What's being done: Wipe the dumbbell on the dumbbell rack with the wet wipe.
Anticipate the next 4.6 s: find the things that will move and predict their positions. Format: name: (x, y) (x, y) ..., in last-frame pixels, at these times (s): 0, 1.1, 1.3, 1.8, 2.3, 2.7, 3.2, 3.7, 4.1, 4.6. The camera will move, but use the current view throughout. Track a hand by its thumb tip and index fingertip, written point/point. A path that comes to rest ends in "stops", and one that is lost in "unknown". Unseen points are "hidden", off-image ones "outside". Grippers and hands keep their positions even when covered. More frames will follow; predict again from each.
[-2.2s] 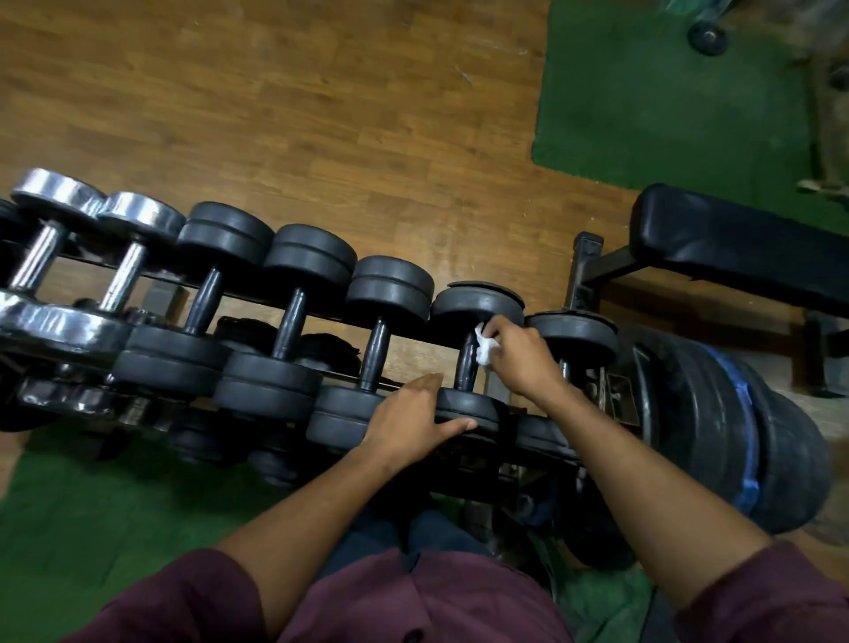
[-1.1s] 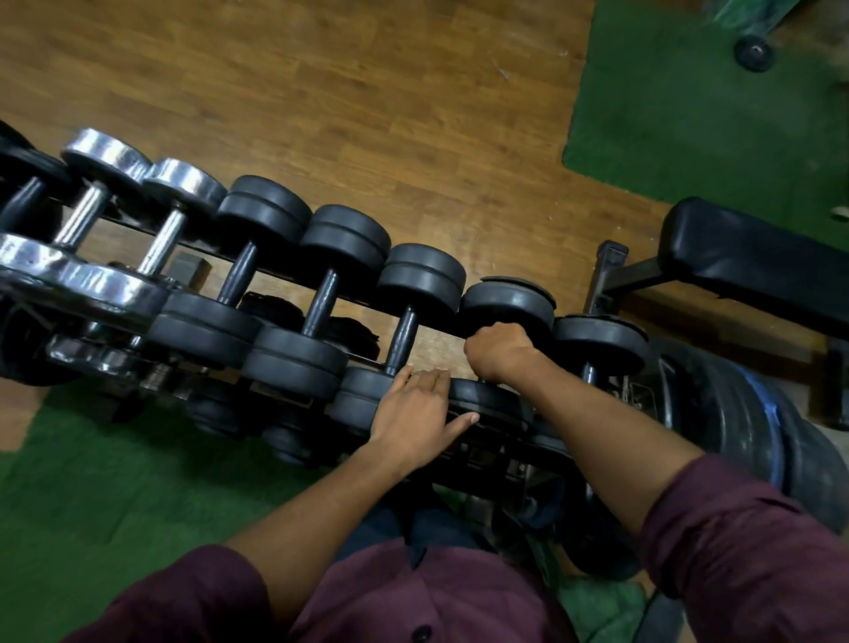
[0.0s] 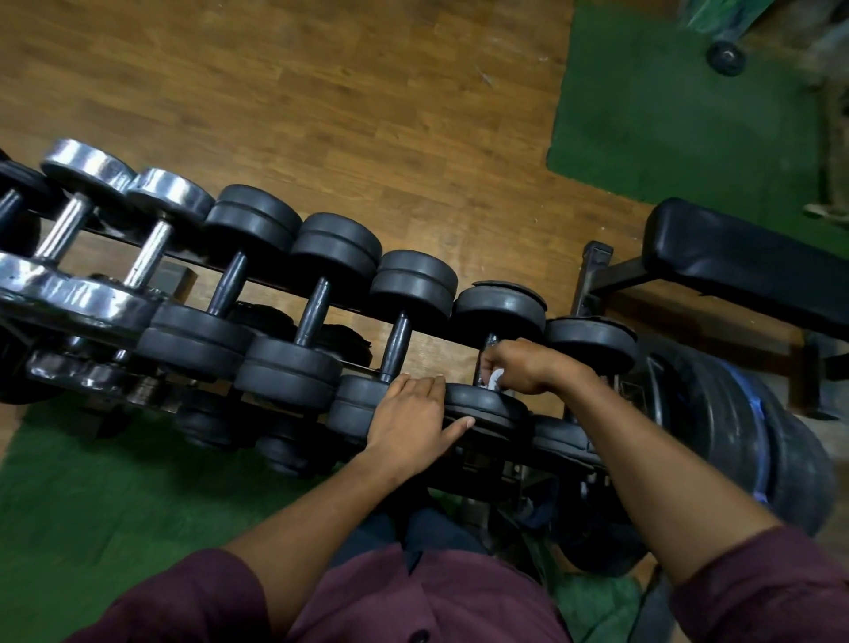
white wet wipe: (495, 379) (509, 356) (514, 347) (522, 344) (554, 363) (615, 364) (583, 398) (578, 396) (581, 393) (581, 416)
left hand: (471, 415)/(438, 373) (469, 416)/(438, 372) (469, 416)/(440, 372) (470, 417)/(442, 377) (520, 422)/(495, 370) (589, 433)/(564, 385) (595, 451)/(567, 412) (597, 453)/(562, 423) (598, 453)/(559, 413) (596, 452)/(560, 415)
right hand: (504, 377)/(489, 383) (508, 367)/(507, 350) (508, 357)/(513, 342) (526, 340)/(533, 338) (565, 349)/(576, 360) (629, 343)/(635, 351) (582, 401)/(594, 390) (587, 403)/(570, 390) (587, 402)/(576, 400) (591, 423)/(592, 424)

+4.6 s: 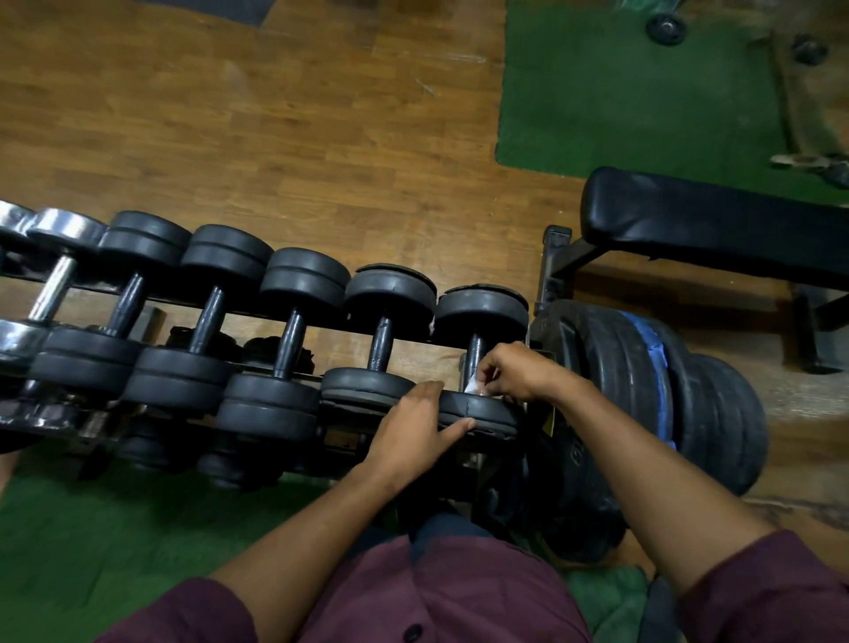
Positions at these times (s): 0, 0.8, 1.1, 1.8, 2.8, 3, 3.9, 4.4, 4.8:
white wet wipe: (475, 386) (464, 370) (466, 347) (491, 355) (486, 383) (477, 381) hidden hidden (479, 382)
right hand: (487, 392)/(486, 393) (463, 366)/(451, 358) (478, 350)/(472, 338) (491, 348)/(484, 350) (489, 395)/(491, 389) (478, 389)/(481, 383) (466, 378)/(468, 382) (471, 384)/(458, 386) (486, 383)/(479, 382)

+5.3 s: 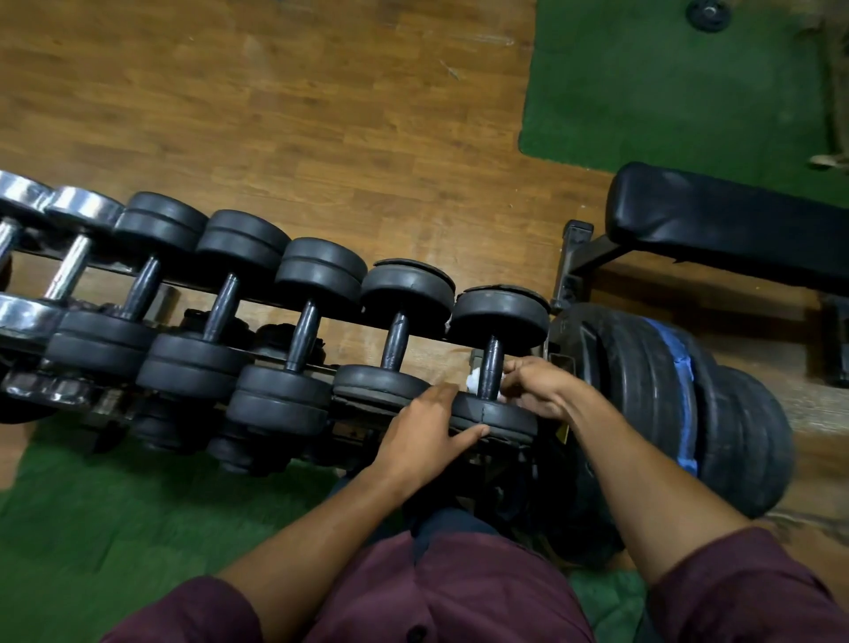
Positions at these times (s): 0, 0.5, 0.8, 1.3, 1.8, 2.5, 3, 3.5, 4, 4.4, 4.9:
white wet wipe: (476, 382) (493, 345) (478, 358) (488, 356) (361, 403) outside outside outside outside outside outside
left hand: (488, 424)/(462, 392) (489, 424)/(458, 390) (489, 424)/(458, 391) (469, 428)/(451, 387) (297, 486)/(285, 429) outside outside outside outside outside outside
right hand: (509, 394)/(485, 382) (508, 348)/(493, 332) (500, 364)/(476, 353) (498, 350)/(487, 347) (368, 407)/(358, 394) outside outside outside outside outside outside

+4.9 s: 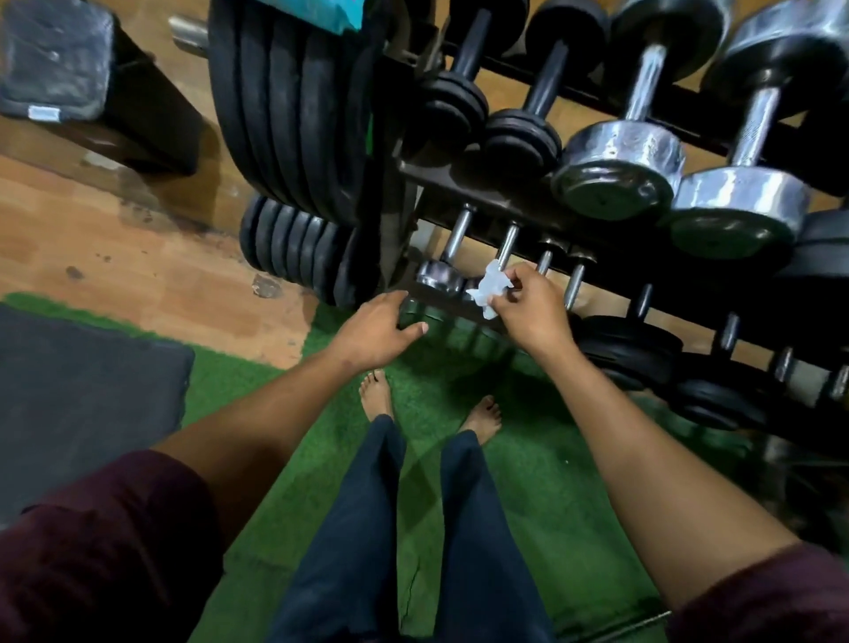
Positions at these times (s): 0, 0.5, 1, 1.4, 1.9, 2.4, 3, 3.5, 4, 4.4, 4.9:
white wet wipe: (491, 288) (473, 262) (446, 246) (448, 242) (444, 248) (443, 236) (442, 233) (456, 219) (464, 223) stops
left hand: (426, 324)/(402, 291) (442, 285)/(423, 268) (461, 276)/(420, 257) stops
right hand: (495, 299)/(497, 290) (482, 270)/(478, 259) (452, 255)/(447, 255) (457, 251)/(451, 253) (453, 254)/(448, 248) (453, 245)/(446, 238) (456, 243)/(448, 234) (469, 232)/(462, 218) (474, 236)/(472, 222) (473, 233)/(468, 211) (477, 227)/(475, 212)

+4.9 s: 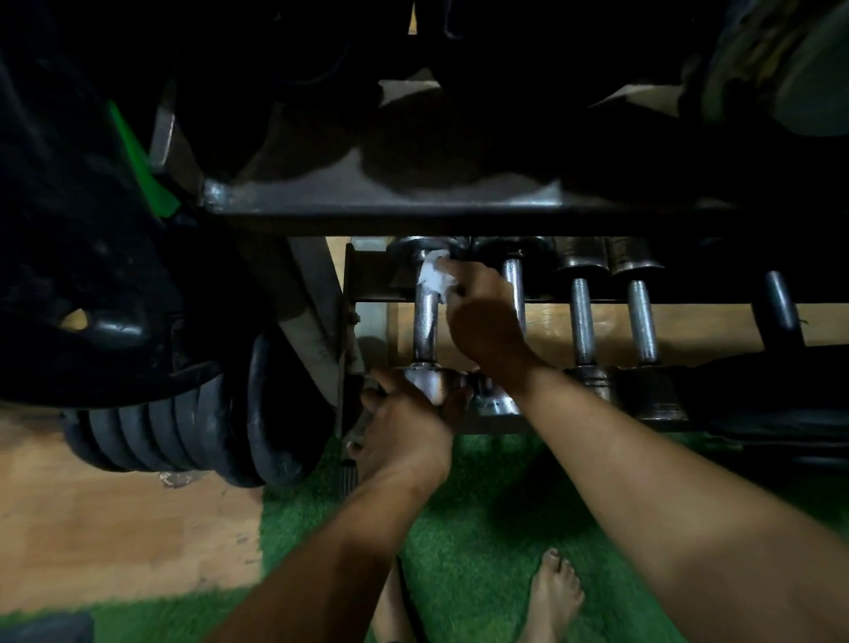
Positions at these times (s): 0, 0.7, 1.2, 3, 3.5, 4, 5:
white wet wipe: (435, 276) (447, 279) (442, 311) hidden hidden hidden hidden
right hand: (454, 283)/(441, 261) (445, 293)/(434, 287) (447, 296)/(440, 296) (385, 335)/(385, 335) unknown

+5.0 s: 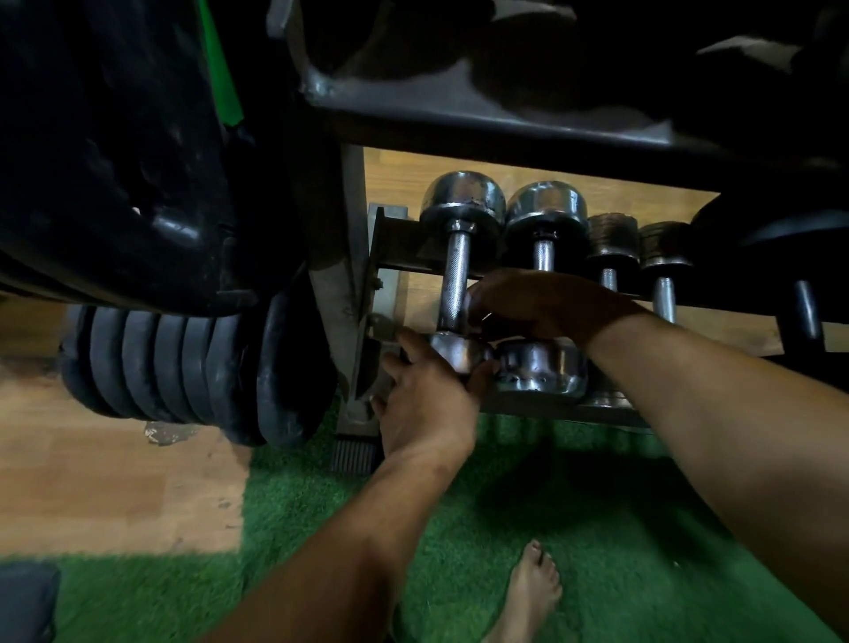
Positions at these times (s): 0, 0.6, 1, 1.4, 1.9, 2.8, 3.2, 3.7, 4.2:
white wet wipe: hidden (565, 264) (537, 315) (535, 302) (544, 267) (551, 254) (547, 296) (542, 318) (562, 317)
left hand: (492, 359)/(399, 326) (534, 373)/(454, 309) (584, 374)/(510, 344) (591, 378)/(505, 356) (590, 381)/(503, 359) (590, 374)/(502, 349) (595, 376)/(503, 346) (598, 377)/(507, 345) (600, 378)/(505, 338)
right hand: (472, 318)/(470, 322) (582, 265)/(564, 250) (546, 327)/(528, 326) (548, 308)/(531, 305) (558, 263)/(547, 262) (574, 270)/(557, 258) (565, 309)/(559, 305) (562, 333)/(560, 331) (574, 337)/(574, 332)

